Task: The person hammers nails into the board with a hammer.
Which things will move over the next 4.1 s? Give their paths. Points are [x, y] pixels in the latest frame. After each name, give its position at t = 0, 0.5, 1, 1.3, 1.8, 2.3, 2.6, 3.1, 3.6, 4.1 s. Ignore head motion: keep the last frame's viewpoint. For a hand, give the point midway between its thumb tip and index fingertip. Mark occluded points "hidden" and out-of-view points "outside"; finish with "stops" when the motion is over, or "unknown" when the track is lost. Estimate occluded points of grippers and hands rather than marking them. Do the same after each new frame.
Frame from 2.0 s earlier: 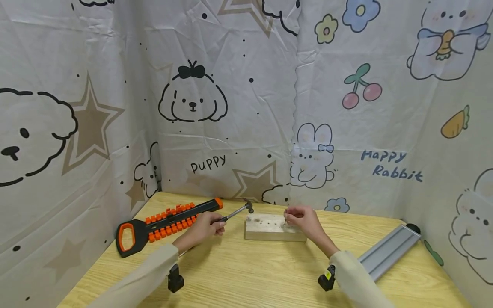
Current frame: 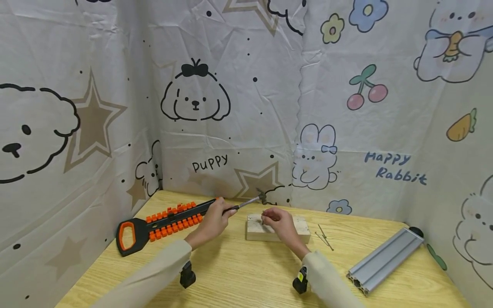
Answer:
small claw hammer: [244, 204] [244, 201] [245, 204] [245, 204] [245, 203] [247, 209] [246, 205] [242, 210] [237, 204] [241, 217]
left hand: [237, 208] [236, 206] [237, 207] [237, 207] [236, 208] [238, 210] [238, 209] [235, 216] [239, 215] [237, 227]
right hand: [261, 214] [261, 214] [260, 214] [261, 214] [260, 214] [260, 214] [260, 214] [260, 214] [261, 214] [273, 211]

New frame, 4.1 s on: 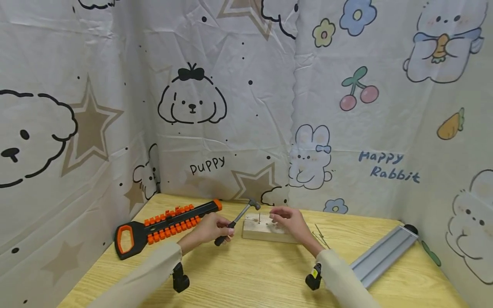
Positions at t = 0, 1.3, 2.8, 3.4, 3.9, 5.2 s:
small claw hammer: [239, 217] [242, 214] [246, 209] [244, 208] [248, 206] [250, 208]
metal nail: [316, 235] [311, 234] [274, 218] [267, 218] stops
left hand: [234, 228] [235, 222] [239, 215] stops
right hand: [271, 212] [310, 234] [273, 211] [266, 213] stops

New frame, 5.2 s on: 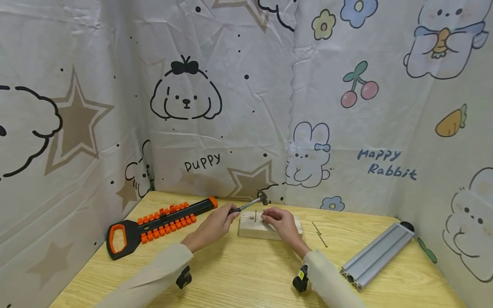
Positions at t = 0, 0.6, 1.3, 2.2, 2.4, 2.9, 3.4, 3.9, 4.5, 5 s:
right hand: [262, 213] [262, 213] [262, 214] [263, 214] [261, 215] [262, 215] [262, 216] [262, 216] [262, 216] [275, 210]

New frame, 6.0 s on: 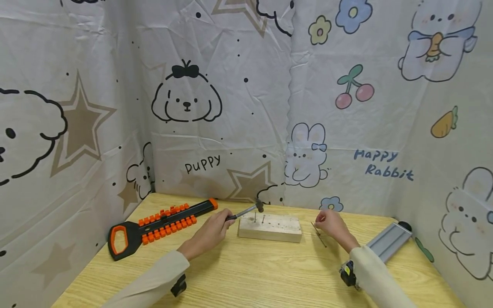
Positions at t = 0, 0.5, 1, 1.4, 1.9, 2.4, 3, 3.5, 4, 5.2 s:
small claw hammer: [243, 213] [242, 213] [242, 214] [242, 214] [241, 214] [242, 214] [243, 213] [246, 211] [251, 208] [254, 205]
metal nail: [322, 241] [321, 240] [315, 233] [312, 225] [303, 217] [285, 220] [270, 219] stops
left hand: [234, 219] [233, 220] [233, 221] [234, 220] [232, 221] [233, 221] [234, 220] [237, 218] [242, 215] [245, 214]
right hand: [313, 223] [325, 241] [316, 231] [307, 224] [298, 210] [284, 211] [268, 212] stops

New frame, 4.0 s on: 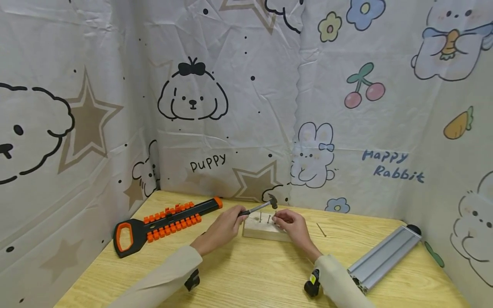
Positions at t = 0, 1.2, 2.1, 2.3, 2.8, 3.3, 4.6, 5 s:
small claw hammer: [257, 208] [259, 205] [260, 217] [260, 210] [260, 215] [258, 213] [254, 213] [253, 213]
right hand: [272, 215] [272, 216] [272, 217] [272, 217] [272, 218] [273, 216] [313, 215] [320, 224]

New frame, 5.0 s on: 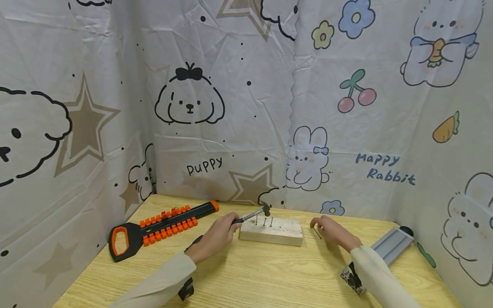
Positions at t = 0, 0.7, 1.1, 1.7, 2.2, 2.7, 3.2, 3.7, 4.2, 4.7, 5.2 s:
small claw hammer: [249, 216] [249, 218] [251, 217] [250, 218] [250, 220] [249, 219] [249, 219] [250, 219] [256, 215] [261, 213] [264, 214]
metal nail: [317, 233] [309, 233] [309, 233] [314, 226] [306, 221] [292, 220] [282, 222] stops
left hand: [241, 223] [241, 224] [242, 225] [241, 225] [240, 226] [240, 226] [240, 226] [241, 226] [247, 223] [252, 220] [255, 219]
right hand: [315, 226] [311, 232] [310, 234] [309, 226] [302, 220] [290, 212] [280, 215] [278, 217] stops

